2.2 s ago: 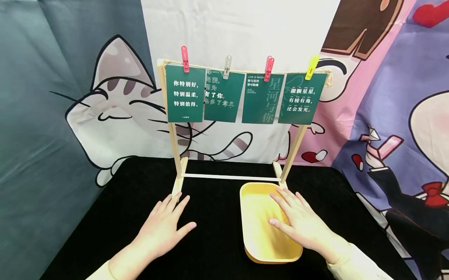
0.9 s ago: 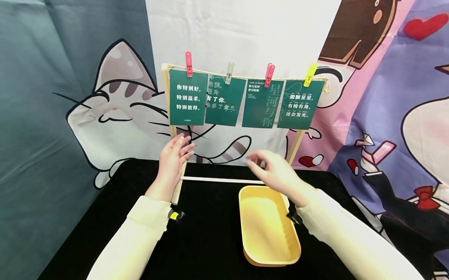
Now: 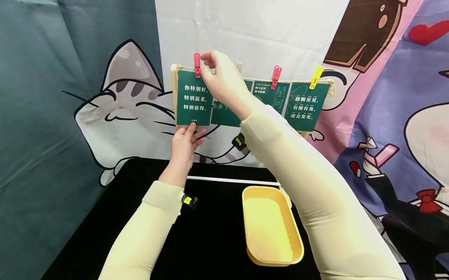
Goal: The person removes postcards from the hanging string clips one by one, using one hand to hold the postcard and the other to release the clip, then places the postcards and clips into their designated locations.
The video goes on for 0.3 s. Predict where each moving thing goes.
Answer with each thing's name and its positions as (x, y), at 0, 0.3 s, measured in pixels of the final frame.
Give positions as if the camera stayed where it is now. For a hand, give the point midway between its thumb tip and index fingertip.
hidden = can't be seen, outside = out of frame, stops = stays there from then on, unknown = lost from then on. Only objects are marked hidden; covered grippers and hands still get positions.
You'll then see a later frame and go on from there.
right hand: (199, 61) (196, 52)

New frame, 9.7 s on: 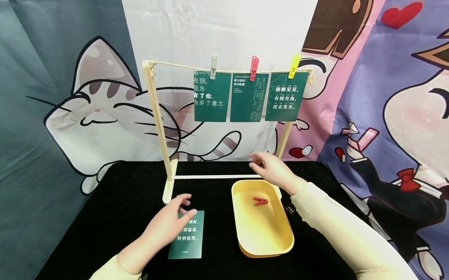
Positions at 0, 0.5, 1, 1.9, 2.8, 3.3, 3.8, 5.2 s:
green postcard with large faded and white lettering: (212, 96) (212, 96) (212, 96) (212, 96) (214, 101) (217, 105) (218, 108) (210, 142)
gray clothespin: (213, 67) (213, 67) (213, 67) (214, 67) (213, 71) (213, 69) (214, 65) (222, 80)
left hand: (193, 204) (188, 162) (195, 140) (196, 121) (203, 123) (205, 126) (206, 129) (196, 161)
right hand: (249, 162) (236, 125) (223, 82) (213, 53) (209, 55) (209, 55) (210, 50) (222, 67)

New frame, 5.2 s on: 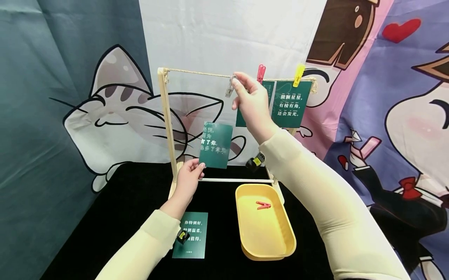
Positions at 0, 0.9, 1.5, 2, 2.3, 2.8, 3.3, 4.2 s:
green postcard with large faded and white lettering: (216, 145) (207, 185) (204, 208) (203, 215) (202, 218) (197, 223) (192, 228) (192, 232)
gray clothespin: (230, 86) (245, 180) (260, 207) (263, 213) stops
left hand: (203, 163) (191, 196) (194, 217) (195, 227) (195, 234) (189, 240) (185, 250) (184, 260)
right hand: (232, 75) (240, 177) (256, 212) (262, 220) stops

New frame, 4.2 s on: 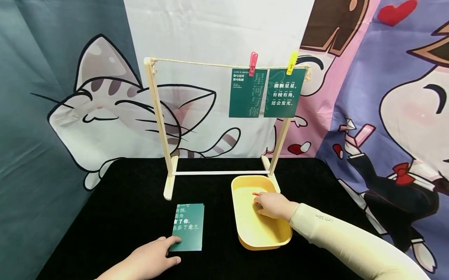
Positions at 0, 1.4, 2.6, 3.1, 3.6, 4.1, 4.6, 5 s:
left hand: (180, 254) (183, 245) (197, 196) (209, 158) (223, 130) (232, 113) (236, 116) (238, 118)
right hand: (258, 213) (259, 212) (260, 156) (262, 120) (264, 80) (259, 52) (254, 51) (251, 52)

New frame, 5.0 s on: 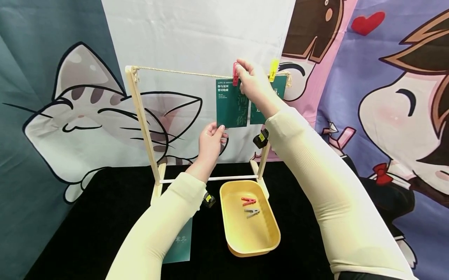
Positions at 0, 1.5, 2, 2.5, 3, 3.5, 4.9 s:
green postcard with vertical lettering: (232, 103) (232, 111) (223, 125) (196, 137) (186, 156) (186, 174) (183, 219)
pink-red clothespin: (236, 74) (239, 65) (241, 62) (243, 80) (237, 119) (240, 157) (251, 216)
left hand: (223, 124) (221, 130) (212, 144) (188, 158) (174, 174) (170, 186) (171, 228)
right hand: (234, 60) (239, 54) (243, 50) (246, 70) (238, 112) (239, 153) (250, 224)

